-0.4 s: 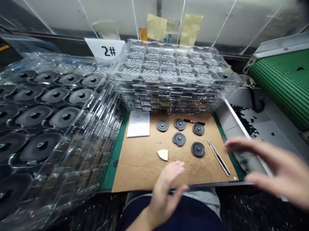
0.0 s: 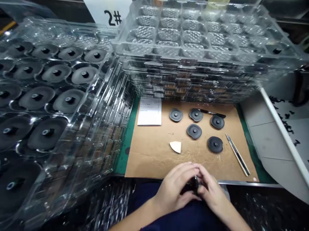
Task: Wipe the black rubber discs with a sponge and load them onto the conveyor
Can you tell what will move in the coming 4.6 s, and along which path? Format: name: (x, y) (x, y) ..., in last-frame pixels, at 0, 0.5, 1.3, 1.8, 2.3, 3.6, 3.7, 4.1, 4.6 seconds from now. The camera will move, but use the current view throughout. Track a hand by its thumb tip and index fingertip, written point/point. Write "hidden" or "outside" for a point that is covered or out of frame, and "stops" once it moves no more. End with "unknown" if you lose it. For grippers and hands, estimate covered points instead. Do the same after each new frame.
black rubber disc: (192, 185) (150, 147) (151, 146) (156, 148) (165, 163) (191, 173) (193, 173) (187, 168) (179, 169)
cream wedge-shaped sponge: (176, 147) (168, 154) (155, 151) (166, 131) (171, 180) (199, 164) (194, 152) (198, 161) (182, 160)
left hand: (197, 197)/(197, 168) (147, 151)/(145, 140) (151, 150)/(148, 139) (154, 152)/(153, 140) (171, 169)/(166, 148) unknown
right hand: (198, 186)/(188, 165) (170, 153)/(167, 150) (160, 146)/(155, 145) (166, 136)/(162, 133) (171, 170)/(161, 168) (202, 169)/(186, 170) (203, 158)/(191, 154) (199, 162)/(194, 155) (191, 171)/(179, 164)

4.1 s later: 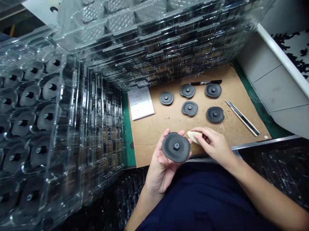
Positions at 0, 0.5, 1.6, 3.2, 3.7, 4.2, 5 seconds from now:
black rubber disc: (176, 147) (170, 150) (176, 145) (162, 153) hidden hidden (168, 142)
cream wedge-shaped sponge: (194, 137) (163, 141) (162, 156) (186, 137) (154, 149) (159, 155) (159, 155)
left hand: (167, 158)/(169, 132) (174, 151)/(166, 132) (173, 150)/(179, 137) (149, 161)/(159, 138) unknown
right hand: (196, 137)/(190, 132) (174, 149)/(162, 145) (175, 155)/(161, 155) (187, 134)/(182, 132) (173, 155)/(157, 153) (170, 156)/(157, 154) (172, 157)/(158, 153)

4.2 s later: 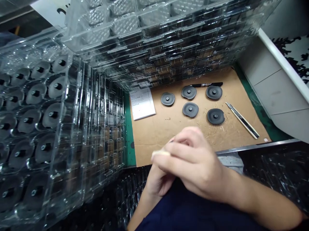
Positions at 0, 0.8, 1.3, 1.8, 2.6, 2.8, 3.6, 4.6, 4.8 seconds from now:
black rubber disc: hidden (169, 142) (175, 149) (170, 148) (164, 146) (163, 145) (162, 142) (167, 145) (164, 147)
cream wedge-shaped sponge: (160, 155) (160, 155) (184, 142) (166, 140) (177, 148) (163, 156) (163, 154) (171, 138) (166, 152)
left hand: (170, 153)/(172, 142) (170, 152)/(166, 134) (167, 157)/(167, 134) unknown
right hand: (171, 155)/(158, 154) (172, 157)/(159, 153) (187, 149)/(176, 145) (182, 141)/(169, 141) (184, 156)/(171, 152) (182, 156)/(170, 147) (180, 154)/(170, 147) (177, 142)/(167, 132) (165, 151)/(155, 151)

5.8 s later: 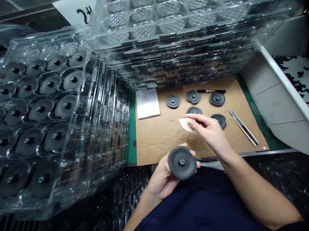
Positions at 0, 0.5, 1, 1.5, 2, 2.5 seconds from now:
black rubber disc: (182, 162) (175, 160) (184, 159) (196, 171) (204, 168) (210, 171)
cream wedge-shaped sponge: (186, 124) (176, 135) stops
left hand: (182, 160)/(187, 146) (158, 152)/(182, 143) (190, 172)/(166, 145) (203, 186)/(172, 135) (208, 184)/(181, 141) (208, 180)/(216, 178)
right hand: (188, 123)/(181, 118) (189, 140)/(183, 134) (198, 147)/(192, 142) (205, 177)/(192, 161) (226, 176)/(224, 171) (229, 179)/(226, 172)

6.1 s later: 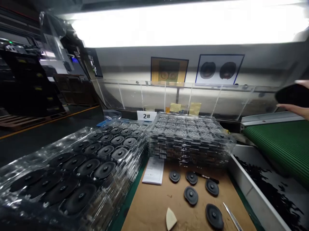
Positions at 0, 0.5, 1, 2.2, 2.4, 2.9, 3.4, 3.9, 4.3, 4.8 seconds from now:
black rubber disc: hidden outside (215, 188) (150, 204) (153, 203) stops
cream wedge-shaped sponge: (170, 219) hidden hidden outside outside outside (163, 221) (164, 217) (161, 210) (167, 215)

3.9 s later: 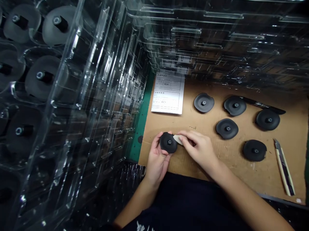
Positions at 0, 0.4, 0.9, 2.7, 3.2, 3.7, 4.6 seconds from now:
black rubber disc: (168, 142) (169, 143) (169, 143) outside hidden hidden (213, 207)
cream wedge-shaped sponge: (178, 139) (175, 134) (181, 138) (204, 211) (207, 189) (216, 160) (197, 178)
left hand: (168, 150)/(162, 135) (167, 149)/(162, 134) (166, 150)/(162, 133) outside/(223, 194) unknown
right hand: (180, 148)/(173, 145) (182, 136)/(175, 131) (182, 141)/(175, 138) outside outside (271, 224)/(245, 208) outside/(220, 229)

